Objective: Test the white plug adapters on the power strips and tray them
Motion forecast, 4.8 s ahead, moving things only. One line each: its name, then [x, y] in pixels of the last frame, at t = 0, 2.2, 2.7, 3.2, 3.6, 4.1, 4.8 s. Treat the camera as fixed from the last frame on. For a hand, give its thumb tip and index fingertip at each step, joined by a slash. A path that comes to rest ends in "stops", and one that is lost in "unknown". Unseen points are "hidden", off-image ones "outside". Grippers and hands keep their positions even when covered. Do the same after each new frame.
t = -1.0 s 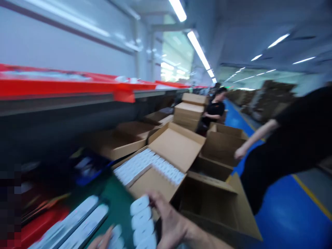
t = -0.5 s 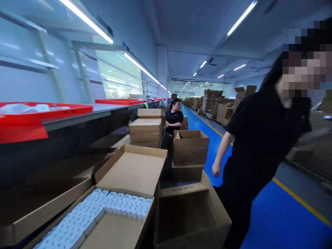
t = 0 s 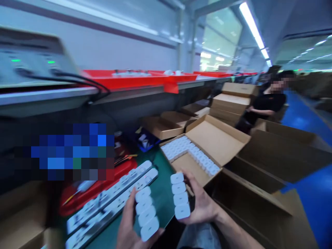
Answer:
stack of white plug adapters: [146, 213] [133, 223] [135, 218] stops
stack of white plug adapters: [180, 196] [154, 203] [156, 200] stops
black test cable: hidden [45, 232] [45, 232] [45, 232] [61, 208] [75, 199] [109, 174]
black test cable: hidden [112, 186] [112, 186] [112, 186] [112, 186] [114, 178] [135, 162]
left hand: [158, 224]/[132, 191] [146, 234]/[143, 223] [121, 199]/[124, 195] [126, 194]/[131, 188] [78, 223]/[74, 220] [78, 228]/[83, 225] [123, 188]/[127, 189]
right hand: [178, 222]/[182, 169] [160, 204]/[152, 202] [137, 181]/[134, 182] [137, 182]/[135, 181] [116, 198]/[112, 195] [102, 205]/[103, 205] [136, 178]/[137, 181]

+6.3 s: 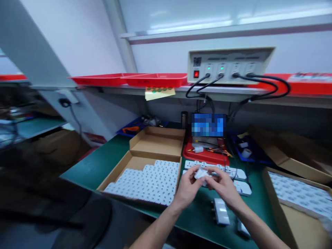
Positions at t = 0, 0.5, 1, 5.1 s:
pair of white plug adapters: [201, 176] [140, 165] hidden hidden
left hand: [203, 177]/[200, 166] [142, 159]/[142, 162] [181, 181]/[180, 170] unknown
right hand: [204, 176]/[201, 169] [239, 205]/[236, 194] [243, 208]/[242, 212] unknown

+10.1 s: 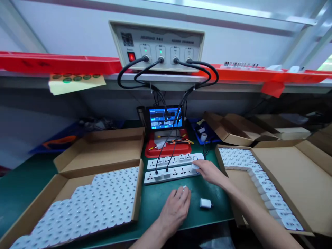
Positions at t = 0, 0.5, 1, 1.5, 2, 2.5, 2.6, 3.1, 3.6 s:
black test cable: [159, 156] [159, 156] [159, 156] [160, 155] [160, 154] [168, 151] [174, 150] [183, 152] [184, 153]
black test cable: [172, 154] [172, 154] [172, 154] [171, 153] [172, 153] [189, 148] [195, 148] [194, 151] [193, 151]
left hand: [187, 200]/[192, 191] [183, 177]/[186, 170] [181, 174]/[185, 170] [156, 173]/[157, 169] [156, 172]/[158, 174] [170, 168]/[171, 171] [178, 166]/[179, 171] [183, 167]/[184, 170] [166, 174]/[169, 165]
right hand: [197, 169]/[192, 165] [196, 170]/[190, 167] [194, 171]/[189, 167] [166, 171]/[167, 172] [166, 173]/[166, 173] [187, 164]/[187, 166] [193, 164]/[193, 166] [193, 166]/[194, 169] [190, 166]/[191, 167]

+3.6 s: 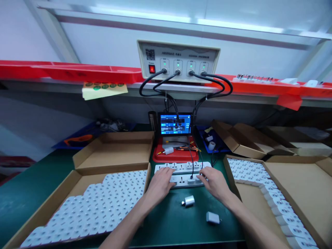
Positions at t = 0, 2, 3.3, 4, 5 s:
black test cable: [192, 160] [192, 160] [192, 160] [192, 160] [166, 158]
black test cable: [201, 160] [202, 161] [202, 161] [201, 160] [181, 157]
white plug adapter: [189, 201] [189, 201] [162, 179] hidden hidden
white plug adapter: [213, 218] [207, 214] [173, 182] stops
left hand: [173, 181]/[176, 172] [89, 177]/[89, 182] [163, 179]/[166, 173] [171, 182]/[173, 177] [164, 175]/[164, 179]
right hand: [198, 175]/[199, 176] [206, 213]/[205, 218] [186, 183]/[183, 178] [199, 176]/[199, 178] [175, 176]/[174, 178]

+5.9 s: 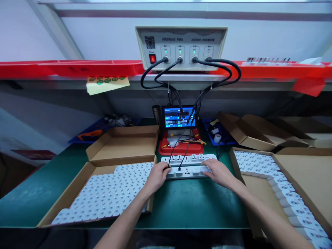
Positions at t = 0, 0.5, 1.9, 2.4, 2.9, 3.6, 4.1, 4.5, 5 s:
row of white plug adapters: hidden hidden hidden [248, 169] [238, 160] [238, 177] [187, 208] [188, 202] [187, 197]
row of white plug adapters: hidden hidden hidden [267, 170] [249, 168] [265, 180] [216, 210] [220, 198] [220, 194]
left hand: [170, 168]/[170, 172] [186, 170]/[188, 164] unknown
right hand: [204, 172]/[201, 167] [206, 167]/[203, 162] [241, 183]/[237, 180] [281, 196]/[273, 177] [248, 177]/[245, 160] [254, 190]/[255, 164] [209, 230]/[215, 196] [214, 214]/[220, 187] unknown

